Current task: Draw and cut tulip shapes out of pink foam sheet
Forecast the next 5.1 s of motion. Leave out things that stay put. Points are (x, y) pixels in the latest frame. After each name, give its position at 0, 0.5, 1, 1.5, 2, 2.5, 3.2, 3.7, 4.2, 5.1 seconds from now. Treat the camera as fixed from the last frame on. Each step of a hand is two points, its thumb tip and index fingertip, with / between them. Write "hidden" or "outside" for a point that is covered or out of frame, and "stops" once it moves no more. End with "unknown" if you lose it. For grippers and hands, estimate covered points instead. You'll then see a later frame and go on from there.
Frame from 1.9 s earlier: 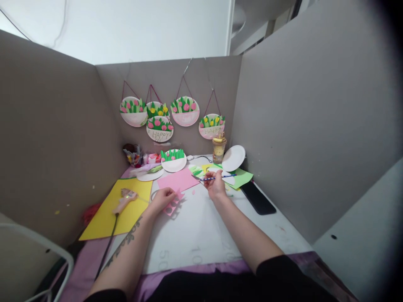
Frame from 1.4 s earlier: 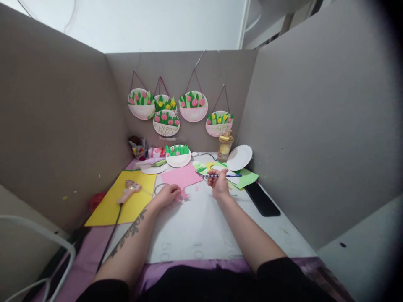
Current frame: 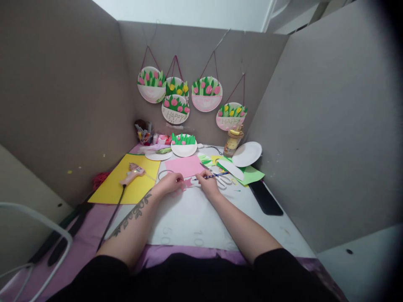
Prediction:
blue pencil: (215, 175) (216, 176) (209, 177) (210, 177) (208, 179) stops
small pink foam scrap: (186, 184) (192, 189) stops
left hand: (182, 183)/(182, 184) (188, 188)/(187, 189) (186, 187)/(189, 187) (185, 185)/(188, 185) (188, 188)/(192, 189) stops
right hand: (197, 174)/(201, 179) (200, 174)/(204, 179) (195, 179)/(200, 182) (196, 178)/(201, 182) (195, 181)/(200, 184) (195, 181)/(200, 184) (195, 183)/(199, 185) (195, 184)/(200, 185) (196, 185)/(200, 185) (196, 181)/(200, 184)

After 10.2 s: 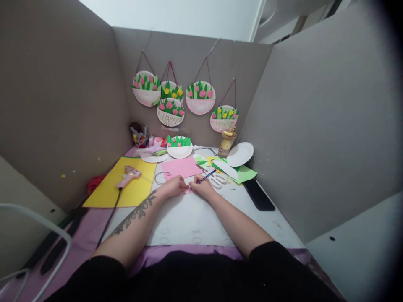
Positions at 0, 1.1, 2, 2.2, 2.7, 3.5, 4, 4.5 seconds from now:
blue pencil: (204, 178) (207, 175) (216, 192) (217, 193) (216, 176) stops
small pink foam scrap: (189, 190) (190, 189) (197, 184) stops
left hand: (185, 190)/(187, 190) (186, 189)/(188, 190) (193, 184)/(196, 184) (194, 186)/(197, 187) stops
right hand: (191, 184)/(196, 185) (196, 182)/(200, 183) (205, 184)/(202, 187) (204, 184)/(201, 188) (204, 177)/(209, 180) stops

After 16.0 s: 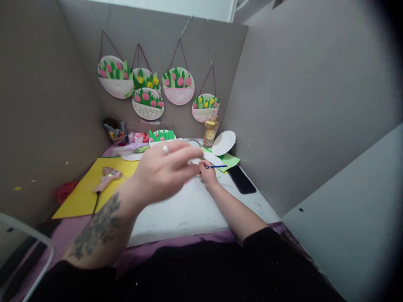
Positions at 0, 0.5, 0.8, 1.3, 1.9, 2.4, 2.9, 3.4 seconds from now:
blue pencil: (214, 166) (205, 169) (200, 172) (161, 194) stops
small pink foam scrap: hidden (184, 179) (182, 178) (161, 164) (161, 168) (162, 164) (168, 167) (170, 166)
white-handled scissors: (192, 164) (192, 164) (192, 164) (192, 164) (195, 166) (190, 162) (181, 173) (180, 173)
left hand: (188, 170)/(194, 167) (180, 173)/(180, 172) (180, 183)/(179, 178) (164, 161)/(162, 163) (165, 163)/(164, 165) (164, 155)/(163, 159) (168, 158)/(168, 162) (168, 158)/(169, 162)
right hand: (200, 162)/(200, 168) (198, 166)/(199, 159) (197, 169)/(194, 161) (188, 176)/(181, 163) (200, 173)/(202, 171) (191, 171)/(191, 175) (183, 184)/(183, 182) (182, 185)/(183, 182)

